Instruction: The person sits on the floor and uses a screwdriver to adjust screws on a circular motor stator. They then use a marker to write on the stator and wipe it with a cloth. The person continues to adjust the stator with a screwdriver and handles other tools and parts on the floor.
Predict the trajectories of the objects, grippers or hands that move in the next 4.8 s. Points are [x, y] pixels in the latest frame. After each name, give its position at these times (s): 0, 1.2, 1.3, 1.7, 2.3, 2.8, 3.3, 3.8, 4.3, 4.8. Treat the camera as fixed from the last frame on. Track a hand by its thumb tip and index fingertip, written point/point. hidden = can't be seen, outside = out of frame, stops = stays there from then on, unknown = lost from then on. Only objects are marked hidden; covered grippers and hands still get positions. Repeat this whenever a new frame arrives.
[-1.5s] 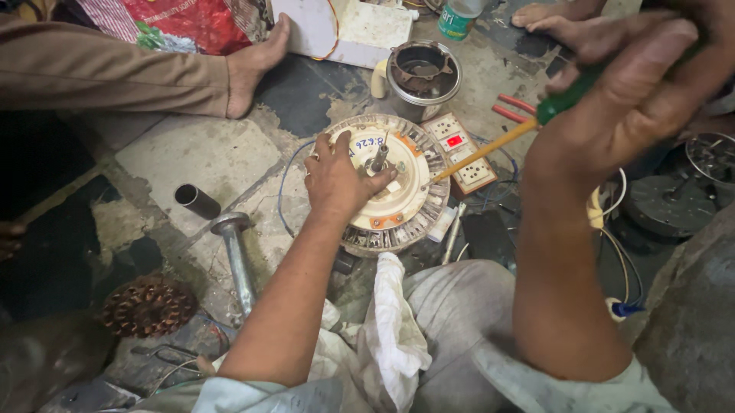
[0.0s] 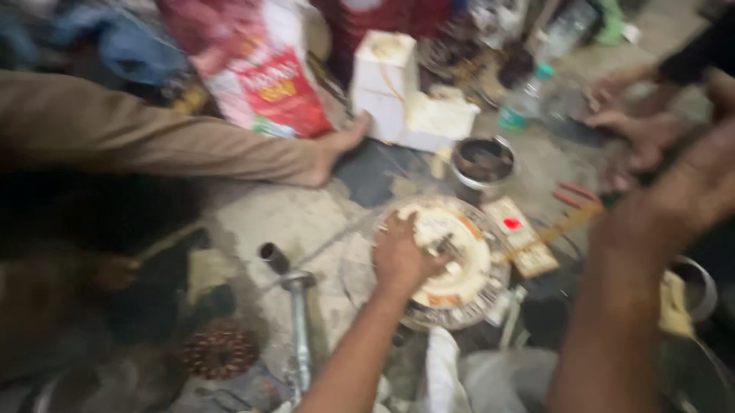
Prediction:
green-handled screwdriver with yellow shaft: [603, 204] [591, 204] [588, 205] [588, 204] [639, 215] [631, 229] [640, 279] [597, 247] [576, 230] [647, 206]
left hand: [456, 258]/[411, 211] [459, 246]/[440, 229] [462, 249]/[429, 214] [466, 254]/[428, 207] [459, 245]/[427, 207] [460, 246]/[427, 208] [461, 246]/[428, 207] [461, 248]/[428, 208] [460, 249]/[427, 208] [456, 245]/[405, 211]
right hand: [709, 148]/[638, 156] [696, 144]/[644, 138] [702, 137]/[645, 135] [713, 138]/[640, 171] outside outside/[704, 163] outside outside/[707, 188] [703, 142]/[623, 158] outside

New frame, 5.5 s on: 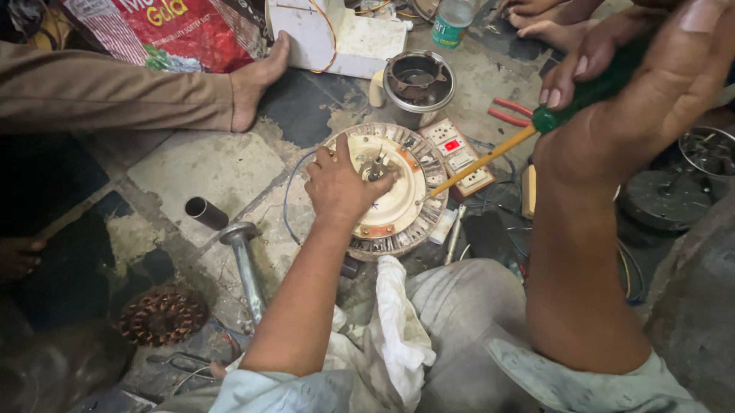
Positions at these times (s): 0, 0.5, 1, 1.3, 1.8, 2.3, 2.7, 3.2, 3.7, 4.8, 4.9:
green-handled screwdriver with yellow shaft: [540, 123] [529, 145] [542, 264] [556, 220] [552, 215] [533, 179] [548, 130] [580, 120] [571, 124] [564, 148] [562, 152]
left hand: [396, 181]/[340, 135] [398, 185]/[346, 139] [396, 184]/[348, 139] [396, 184]/[350, 141] [397, 186]/[353, 142] [396, 185]/[353, 143] [396, 187]/[352, 146] [383, 170]/[364, 155] [371, 171]/[371, 155] [397, 178]/[349, 135] [400, 180]/[357, 134]
right hand: [703, 45]/[640, 47] [681, 86]/[615, 81] [697, 345]/[614, 303] [729, 278]/[646, 234] [720, 257]/[637, 213] [714, 171]/[597, 143] [668, 63]/[599, 59] outside/[658, 47] [731, 44]/[648, 58] [725, 79]/[634, 97] [723, 82]/[631, 103]

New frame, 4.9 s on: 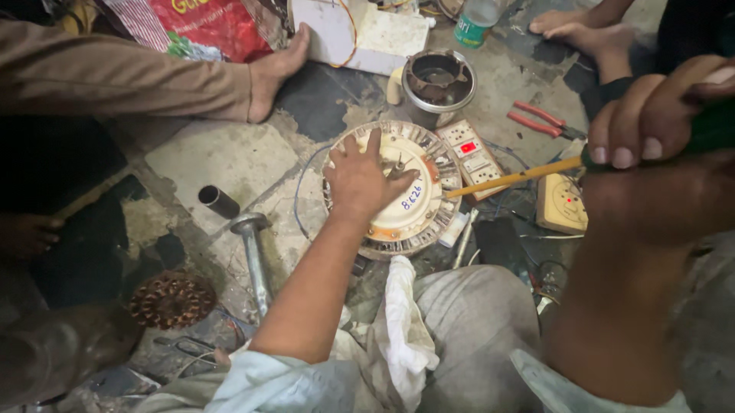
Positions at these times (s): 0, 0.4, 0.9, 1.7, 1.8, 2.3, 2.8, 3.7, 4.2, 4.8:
green-handled screwdriver with yellow shaft: [586, 161] [567, 173] [538, 191] [541, 137] [543, 138] [597, 260] hidden hidden hidden [552, 379]
white cloth rag: [407, 329] [407, 329] [407, 329] [407, 329] [407, 329] [407, 329] [407, 329] [407, 329] [407, 329] [352, 378]
left hand: [413, 179]/[372, 130] [415, 180]/[379, 133] [415, 178]/[380, 133] [412, 183]/[374, 140] [412, 176]/[370, 134] [396, 170]/[385, 160] [396, 169]/[379, 161] [386, 250]/[327, 187] [389, 257]/[326, 193] [328, 393]/[322, 369]
right hand: outside/[664, 114] outside/[648, 127] outside/[634, 172] [673, 41]/[653, 33] [683, 31]/[689, 18] [578, 253]/[594, 242] [548, 314]/[572, 310] [396, 175]/[385, 164] [382, 175]/[392, 163] [357, 310]/[361, 301]

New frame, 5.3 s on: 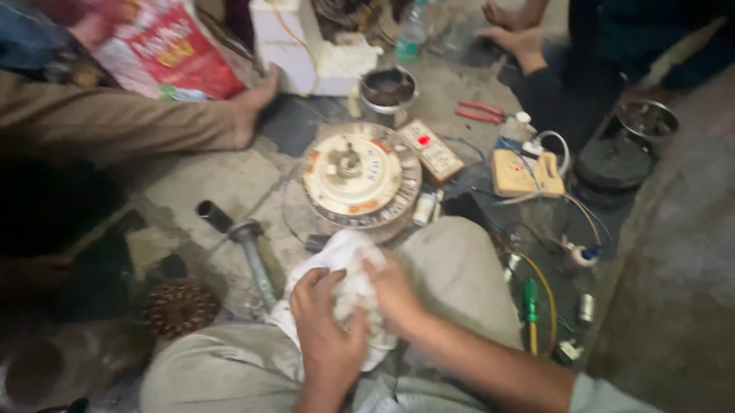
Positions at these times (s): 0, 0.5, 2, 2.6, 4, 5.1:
white cloth rag: [341, 293] [289, 323] [256, 333] [259, 334] [345, 314] [376, 339]
left hand: [354, 305]/[335, 279] [266, 300]/[255, 284] [282, 353]/[223, 327] [264, 335]/[241, 319] [351, 335]/[346, 305] [301, 267]/[302, 259]
right hand: [358, 255]/[340, 253] [320, 330]/[294, 310] [435, 327]/[432, 303] [444, 309]/[442, 293] [372, 313]/[365, 288] [350, 265]/[336, 261]

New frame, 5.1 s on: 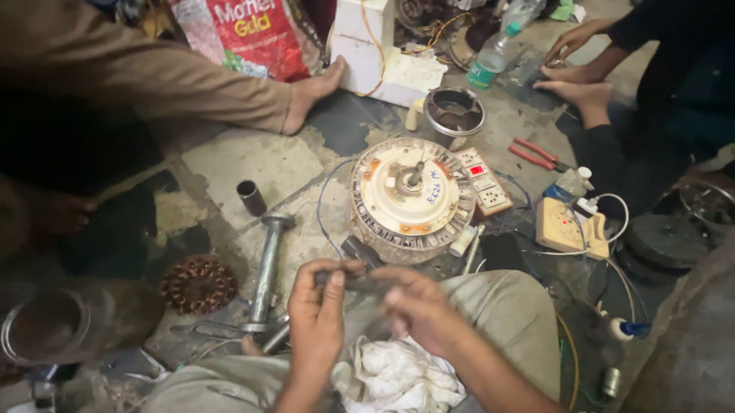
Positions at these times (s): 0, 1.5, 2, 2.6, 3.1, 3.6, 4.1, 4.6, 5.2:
dark marker with blue tip: [362, 279] [533, 201] [486, 193] [474, 220] [470, 222] [472, 221] [472, 223] [466, 226] [473, 257]
left hand: [342, 278]/[342, 268] [363, 209]/[351, 194] [359, 192]/[356, 190] [364, 196]/[357, 189] [365, 196]/[357, 189] [366, 196]/[357, 189] [365, 196]/[358, 190] [366, 195]/[359, 188] [341, 274]/[340, 258]
right hand: [390, 287]/[374, 278] [510, 197]/[500, 179] [455, 193]/[457, 185] [443, 217]/[447, 208] [436, 217]/[444, 216] [440, 216]/[447, 215] [438, 218]/[445, 217] [434, 222]/[439, 221] [449, 247]/[459, 237]

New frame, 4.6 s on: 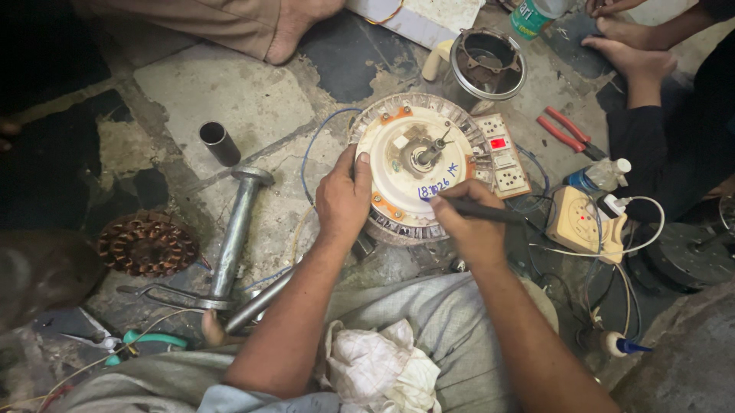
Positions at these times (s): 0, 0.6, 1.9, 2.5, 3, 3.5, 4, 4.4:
dark marker with blue tip: [475, 210] [478, 250] [483, 195] [477, 197] [504, 197] [429, 281] [416, 293] [416, 289]
small blue marker cap: hidden hidden hidden hidden hidden [334, 251] [346, 271] [359, 282]
left hand: [363, 155]/[355, 144] [324, 240]/[324, 221] [364, 277]/[365, 282] [369, 281]/[368, 282] [360, 271]/[365, 290] [323, 245]/[334, 248] [334, 263]/[348, 259] [351, 277]/[359, 275]
right hand: [439, 200]/[445, 198] [454, 234]/[467, 224] [455, 184]/[463, 185] [448, 186]/[455, 186] [482, 181]/[481, 194] [401, 277]/[408, 271] [387, 293]/[392, 285] [387, 291]/[389, 284]

